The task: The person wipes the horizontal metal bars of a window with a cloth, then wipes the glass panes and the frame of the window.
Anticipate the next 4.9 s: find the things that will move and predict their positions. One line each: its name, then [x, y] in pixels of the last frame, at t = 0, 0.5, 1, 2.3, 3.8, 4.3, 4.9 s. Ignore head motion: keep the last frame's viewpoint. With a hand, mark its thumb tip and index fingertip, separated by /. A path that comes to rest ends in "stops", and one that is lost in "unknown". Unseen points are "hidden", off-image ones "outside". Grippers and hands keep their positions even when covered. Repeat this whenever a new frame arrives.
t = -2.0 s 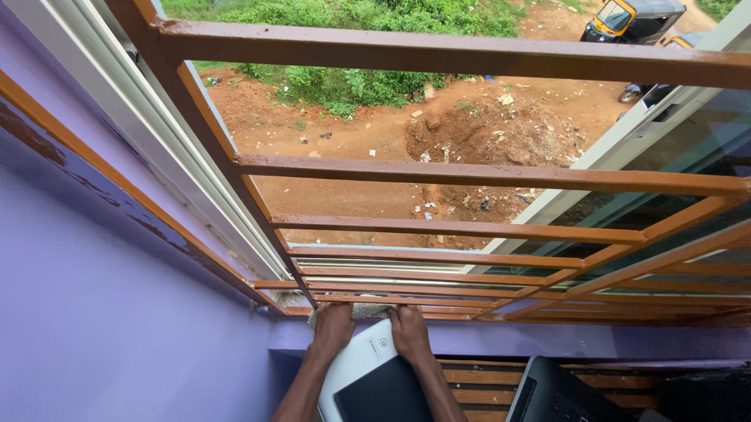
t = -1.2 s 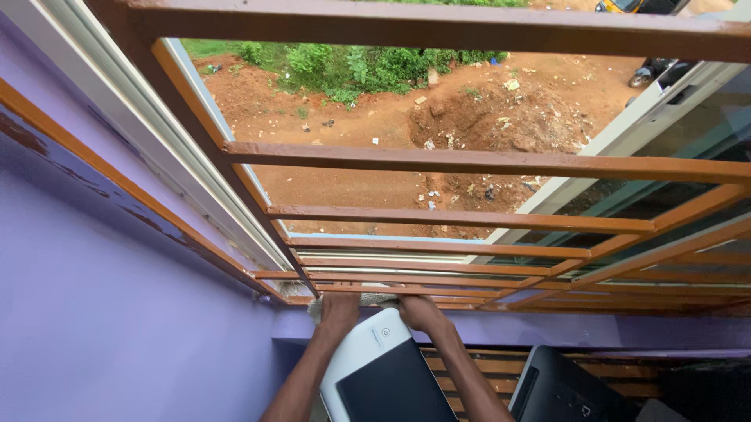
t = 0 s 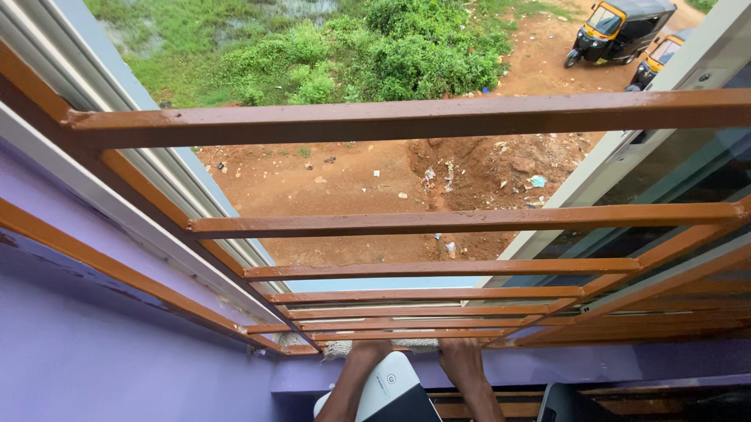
white mesh cloth: [401, 345] [409, 337] [413, 334] [384, 338] [358, 346] [433, 341] outside
left hand: [411, 344]/[394, 307] [391, 330]/[390, 320] [400, 336]/[397, 326] [363, 341]/[365, 331] [342, 352]/[342, 347] [420, 344]/[421, 324] outside
right hand: [448, 342]/[441, 339] [450, 342]/[444, 331] [442, 338]/[438, 324] [438, 328]/[436, 314] [387, 343]/[388, 330] [465, 347]/[461, 332] outside

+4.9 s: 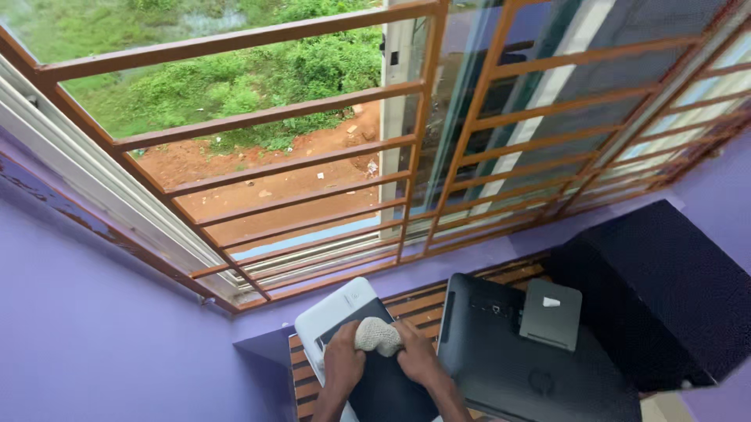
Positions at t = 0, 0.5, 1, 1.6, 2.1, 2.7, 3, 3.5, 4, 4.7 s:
white mesh cloth: [377, 335] [383, 377] [395, 377] [462, 341] [530, 130] [520, 111] [523, 116] [554, 124] [554, 118] [559, 119]
left hand: [356, 347]/[359, 318] [370, 400]/[366, 361] [388, 389]/[374, 358] [447, 355]/[452, 321] [497, 147]/[518, 111] [500, 137]/[509, 91] [505, 141]/[500, 100] [536, 138]/[529, 119] [533, 134]/[525, 118] [541, 134]/[532, 109]
right hand: [407, 348]/[393, 326] [414, 390]/[406, 365] [439, 386]/[422, 368] [478, 343]/[465, 335] [560, 148]/[553, 111] [535, 129]/[534, 96] [537, 131]/[542, 94] [560, 142]/[576, 110] [558, 126]/[573, 104] [566, 127]/[581, 109]

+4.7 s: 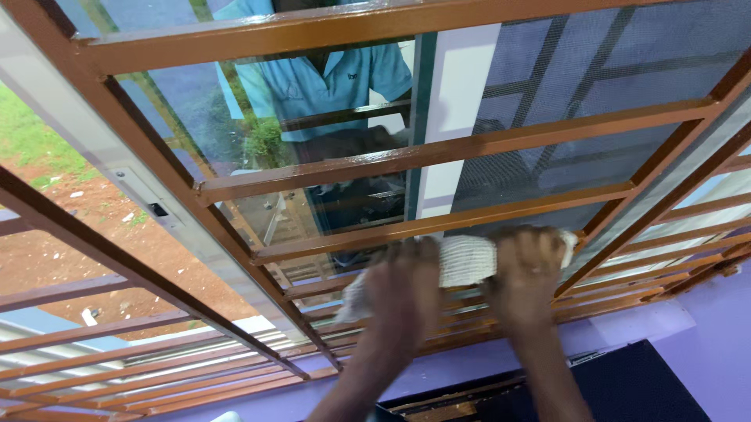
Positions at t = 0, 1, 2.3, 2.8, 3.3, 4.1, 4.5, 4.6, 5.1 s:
white mesh cloth: [465, 260] [378, 271] [371, 328] [378, 302] [413, 297] [393, 295] [382, 298] [402, 296] [502, 275]
left hand: [434, 282]/[423, 244] [373, 297]/[358, 267] [338, 357]/[347, 301] [349, 331]/[354, 282] [393, 314]/[384, 276] [390, 321]/[373, 279] [380, 318]/[364, 286] [395, 312]/[379, 280] [486, 293]/[475, 256]
right hand: [483, 267]/[497, 250] [387, 278]/[401, 258] [405, 333]/[392, 296] [397, 313]/[390, 275] [427, 299]/[432, 268] [407, 299]/[415, 266] [389, 303]/[401, 270] [405, 300]/[417, 268] [500, 271]/[518, 246]

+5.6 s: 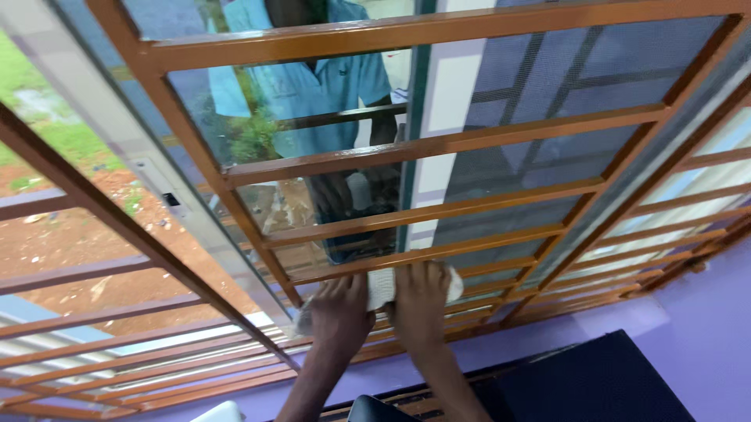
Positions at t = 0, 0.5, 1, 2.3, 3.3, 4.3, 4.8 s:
white mesh cloth: [380, 288] [384, 291] [475, 270] [386, 310] [422, 299] [470, 292] [385, 310]
left hand: [370, 308]/[366, 271] [376, 305]/[364, 281] [458, 290]/[452, 255] [359, 331]/[361, 308] [409, 319]/[399, 299] [456, 311]/[451, 286] [372, 329]/[369, 298]
right hand: [394, 297]/[402, 264] [390, 289]/[400, 263] [480, 256]/[492, 240] [409, 321]/[399, 285] [430, 307]/[438, 274] [480, 292]/[482, 266] [398, 313]/[406, 282]

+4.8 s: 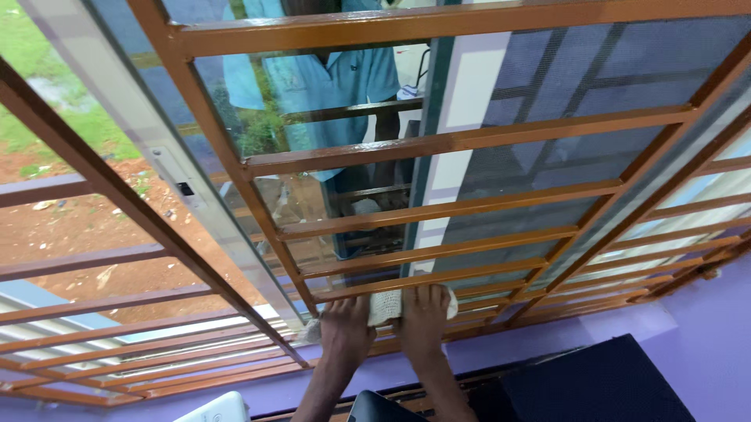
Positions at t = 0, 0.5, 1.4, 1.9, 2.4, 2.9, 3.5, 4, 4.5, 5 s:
white mesh cloth: [385, 306] [433, 297] [373, 312] [388, 329] [388, 322] [459, 307] [375, 319] [415, 310] [435, 309] [378, 313]
left hand: [372, 325]/[370, 294] [415, 321]/[406, 286] [354, 337]/[360, 299] [360, 340]/[368, 313] [374, 338]/[370, 314] [445, 319]/[439, 303] [380, 333]/[364, 314] [408, 320]/[400, 304] [425, 326]/[419, 296] [369, 329]/[363, 312]
right hand: [398, 310]/[407, 279] [448, 298]/[452, 277] [390, 320]/[392, 290] [416, 338]/[405, 313] [406, 331]/[404, 300] [475, 310]/[473, 293] [387, 324]/[393, 297] [438, 312]/[436, 294] [458, 304]/[455, 284] [390, 319]/[394, 293]

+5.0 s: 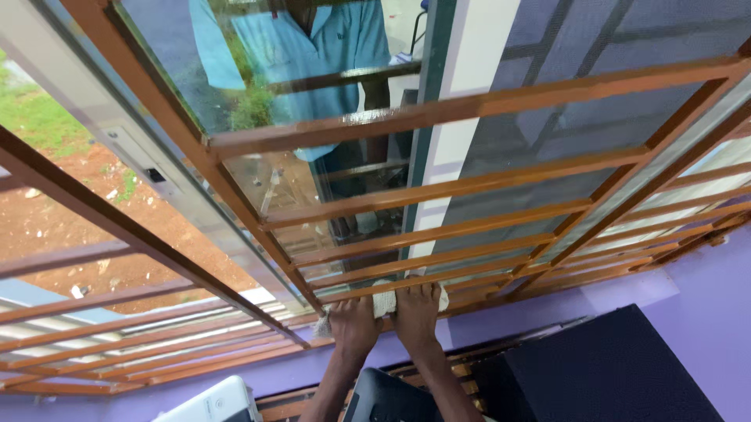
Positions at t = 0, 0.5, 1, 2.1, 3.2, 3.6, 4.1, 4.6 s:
white mesh cloth: [384, 300] [385, 302] [382, 292] [385, 296] [390, 288] stops
left hand: [375, 316]/[368, 300] [376, 310]/[369, 293] [379, 300]/[367, 282] [383, 295]/[368, 290] [383, 297]/[372, 288] stops
right hand: [396, 305]/[399, 280] [395, 303]/[398, 279] [390, 293]/[397, 273] [391, 291]/[399, 276] [398, 282]/[405, 276] [403, 286]/[409, 277] stops

